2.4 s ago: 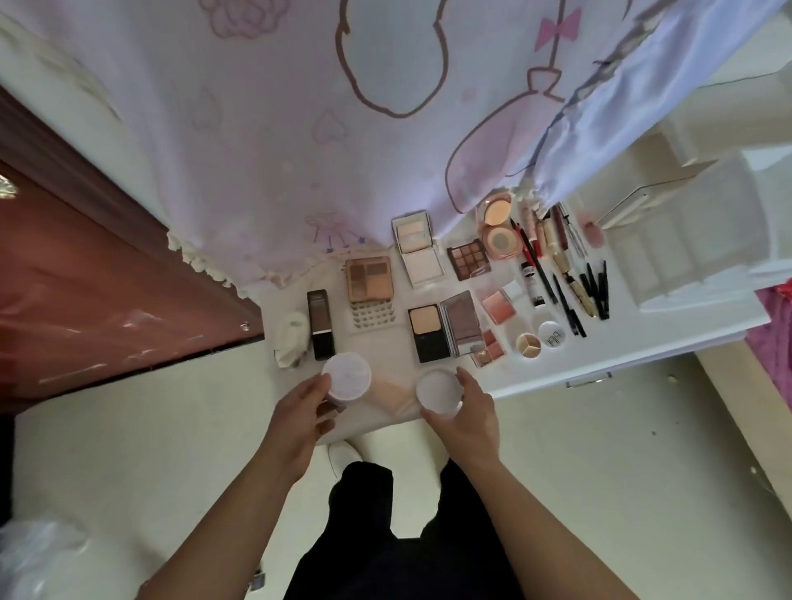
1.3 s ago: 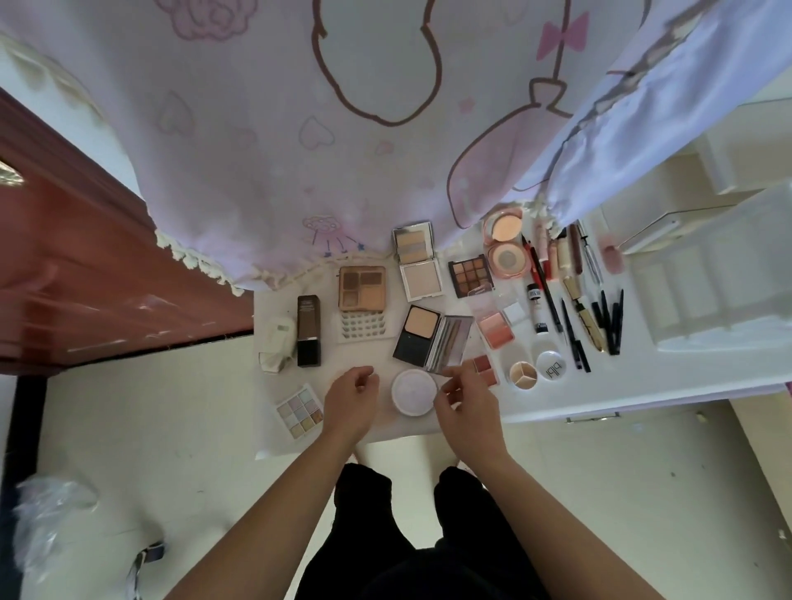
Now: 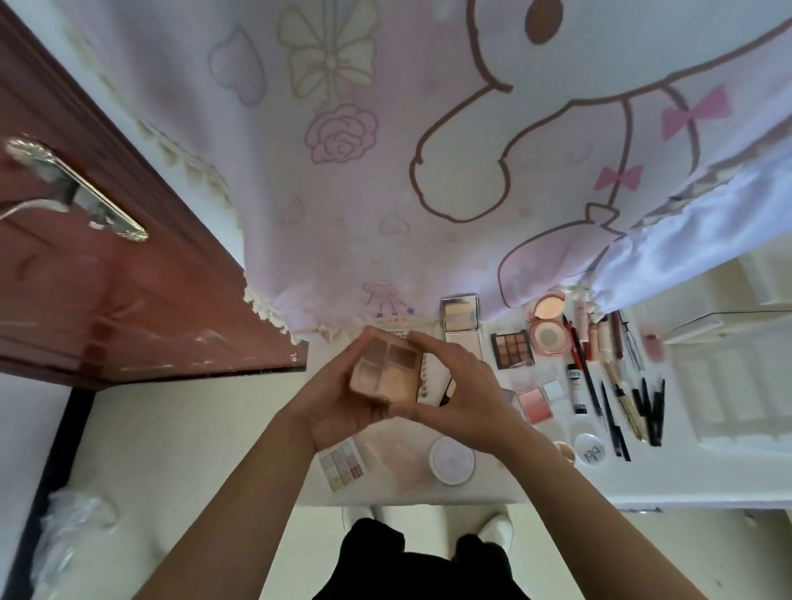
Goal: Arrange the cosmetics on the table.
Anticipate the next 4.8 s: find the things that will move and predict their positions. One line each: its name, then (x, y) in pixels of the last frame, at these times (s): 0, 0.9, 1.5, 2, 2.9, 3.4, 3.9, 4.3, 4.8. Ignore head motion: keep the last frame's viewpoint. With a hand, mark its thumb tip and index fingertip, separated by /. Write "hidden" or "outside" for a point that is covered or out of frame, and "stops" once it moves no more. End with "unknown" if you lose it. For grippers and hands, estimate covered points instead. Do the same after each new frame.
four-pan contour palette with pink lid: (386, 369) (382, 385) (406, 413) (463, 404) (419, 354) (406, 335) stops
clear false eyelash box: (422, 375) (422, 375) (422, 375) (422, 375) (337, 337) (325, 338) (367, 339) (387, 376) (403, 407)
left hand: (375, 326)/(410, 346) (373, 341)/(427, 375) (386, 402)/(398, 390) (416, 375)/(385, 363) (329, 351)/(319, 344) (321, 355)/(323, 344) (366, 347)/(365, 335) (384, 340)/(397, 346) (382, 349)/(395, 351)
right hand: (393, 408)/(409, 331) (455, 350)/(440, 339) (445, 372)/(438, 381) (498, 387)/(488, 386) (441, 330)/(437, 331) (430, 316)/(433, 306) (349, 392)/(392, 338) (403, 417)/(404, 370) (418, 415)/(406, 386)

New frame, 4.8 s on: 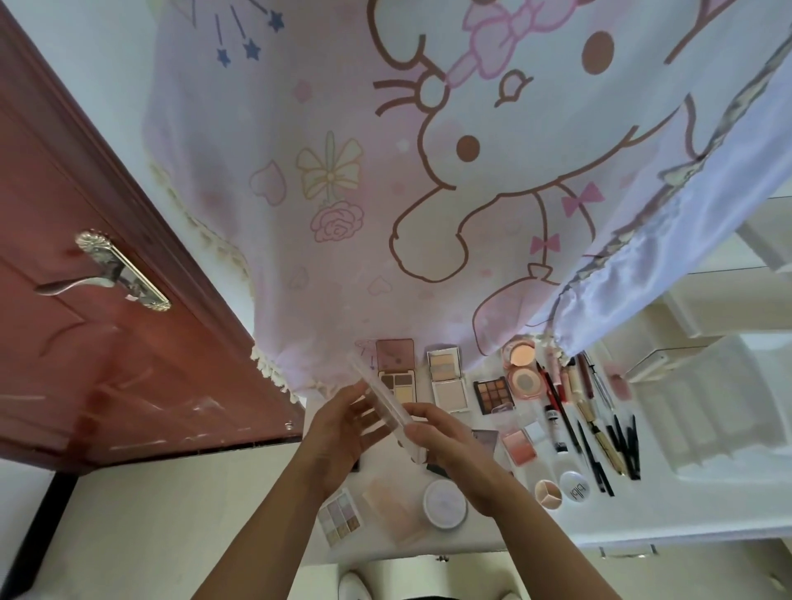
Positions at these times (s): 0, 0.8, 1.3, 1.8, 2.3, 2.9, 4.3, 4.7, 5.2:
clear false eyelash box: (386, 405) (357, 433) (362, 437) (350, 443) (336, 451) (384, 492) (383, 436) (403, 413) (369, 388)
brown foundation bottle: (351, 422) (351, 422) (351, 422) (351, 422) (351, 422) (351, 422) (351, 422) (351, 422) (330, 402)
black square bottle cap: (350, 460) (350, 460) (350, 460) (350, 460) hidden hidden hidden hidden (340, 438)
white oval bottle: (322, 439) (322, 439) (322, 439) (322, 439) (322, 439) (322, 439) hidden hidden (315, 408)
left hand: (372, 382)/(384, 387) (342, 379)/(361, 383) (359, 394)/(358, 371) (354, 398)/(352, 376) (352, 433)/(386, 455) (358, 464)/(362, 455) (355, 436)/(328, 420) (365, 446)/(341, 426) (349, 414)/(324, 403)
right hand: (403, 434)/(394, 413) (376, 474)/(376, 427) (391, 452)/(403, 421) (365, 475)/(403, 396) (395, 396)/(391, 382) (440, 398)/(439, 400) (459, 448)/(459, 436) (491, 424)/(485, 411) (446, 384)/(439, 367)

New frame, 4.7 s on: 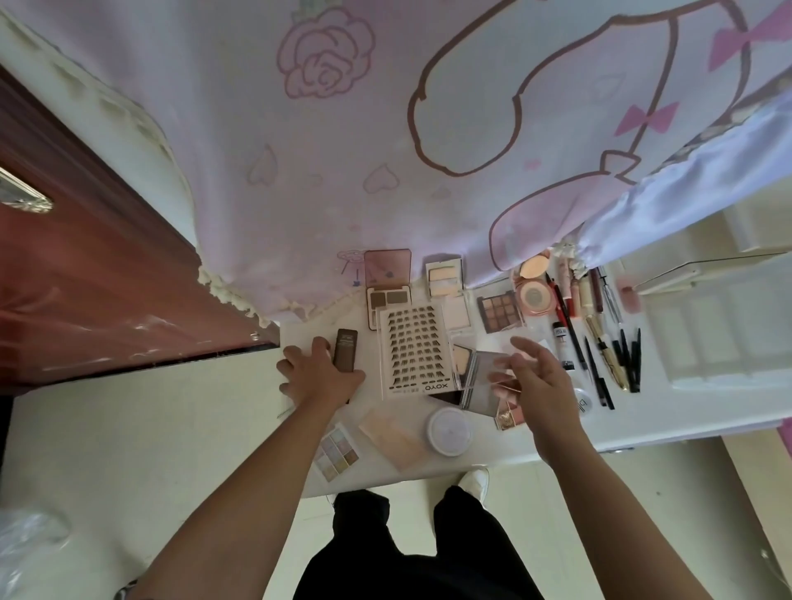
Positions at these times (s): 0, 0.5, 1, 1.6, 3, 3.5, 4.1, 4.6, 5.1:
clear false eyelash box: (416, 350) (380, 325) (383, 327) (405, 345) (306, 343) (327, 354) hidden hidden (325, 356)
brown foundation bottle: (345, 349) (314, 330) (319, 325) (328, 323) (254, 354) (271, 346) (331, 315) (406, 354) (417, 359)
black square bottle cap: hidden (330, 372) (335, 360) (342, 361) (280, 382) (294, 377) (362, 368) (469, 386) (483, 380)
white oval bottle: hidden (293, 337) (297, 332) (300, 325) (265, 406) (277, 399) (332, 400) (366, 410) (404, 418)
shiny rose-gold bottle cap: hidden hidden hidden hidden (270, 426) (280, 418) (334, 427) (363, 442) (415, 452)
left hand: (359, 376)/(327, 354) (338, 344)/(305, 331) (338, 333)/(302, 325) (349, 342)/(314, 331) (272, 369)/(274, 373) (289, 364)/(290, 363) (353, 351)/(349, 346) (399, 334)/(389, 346) (414, 355)/(418, 360)
right hand: (516, 356)/(509, 342) (465, 312)/(458, 292) (468, 316)/(461, 297) (482, 344)/(477, 325) (357, 266)/(345, 245) (369, 336)/(365, 311) (366, 380)/(361, 354) (477, 376)/(457, 364) (478, 342)/(461, 360)

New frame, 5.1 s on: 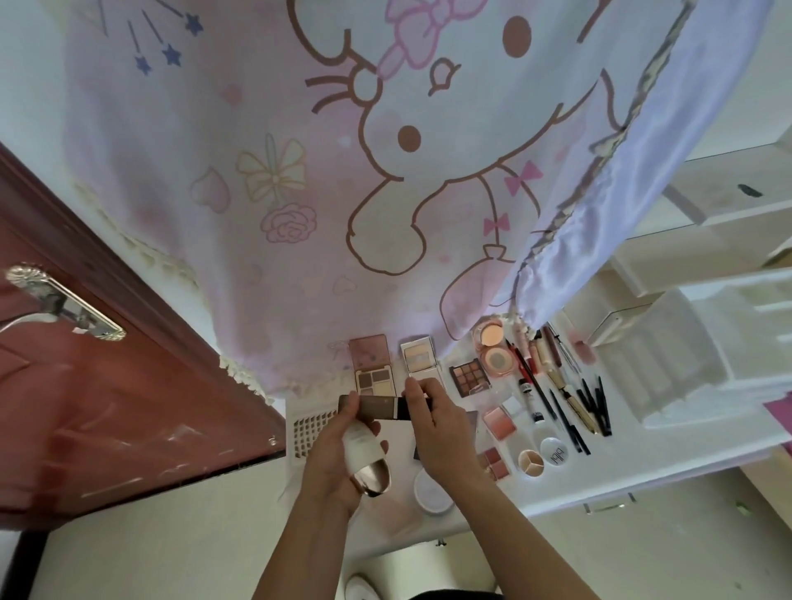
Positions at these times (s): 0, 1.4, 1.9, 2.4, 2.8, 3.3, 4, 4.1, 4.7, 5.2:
brown foundation bottle: (375, 407) (354, 421) (386, 402) stops
black square bottle cap: (412, 408) (389, 402) (383, 431) (378, 456) hidden hidden hidden hidden hidden (384, 442)
white oval bottle: (360, 448) (334, 471) (301, 471) (292, 471) (299, 457) (350, 434) (369, 436) (364, 433) (362, 432) (311, 439)
shiny rose-gold bottle cap: (372, 478) (339, 497) (314, 479) (312, 468) (325, 459) (379, 435) (394, 438) (390, 432) (389, 429) (407, 407)
left hand: (365, 399)/(371, 404) (340, 428)/(346, 434) (295, 448)/(306, 451) (283, 457)/(299, 460) (283, 449)/(289, 444) (341, 425)/(344, 425) (354, 397)/(363, 414) (351, 399)/(362, 416) (344, 397)/(356, 414) (300, 416)/(317, 427)
right hand: (410, 383)/(405, 401) (369, 399)/(371, 412) (372, 399)/(387, 394) (371, 453)/(368, 432) (354, 434)/(359, 433) (370, 436)/(366, 432) (388, 445)/(384, 422) (389, 443)/(380, 415) (378, 445)/(378, 405) (406, 412)/(403, 392)

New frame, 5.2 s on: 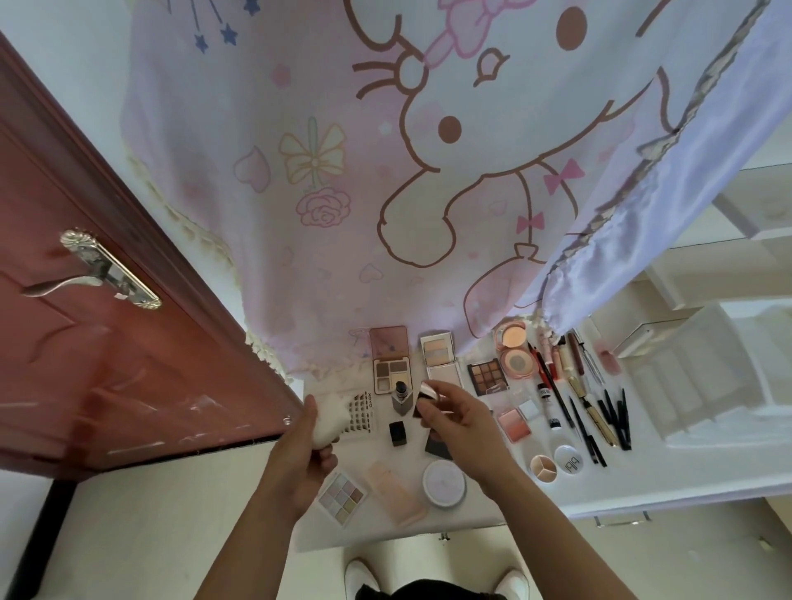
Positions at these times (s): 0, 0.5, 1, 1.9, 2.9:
white oval bottle: (328, 419) (313, 445) (353, 445) (349, 446) (376, 453)
shiny rose-gold bottle cap: (424, 398) (414, 458) (404, 458) stops
left hand: (319, 396)/(334, 409) (330, 458)/(314, 445) (356, 451)/(353, 440) (352, 452)/(346, 441) (383, 483)/(383, 454)
right hand: (423, 402)/(422, 382) (406, 460)/(407, 449) (408, 466)/(406, 447) (450, 431)/(474, 420) (508, 369)/(508, 350)

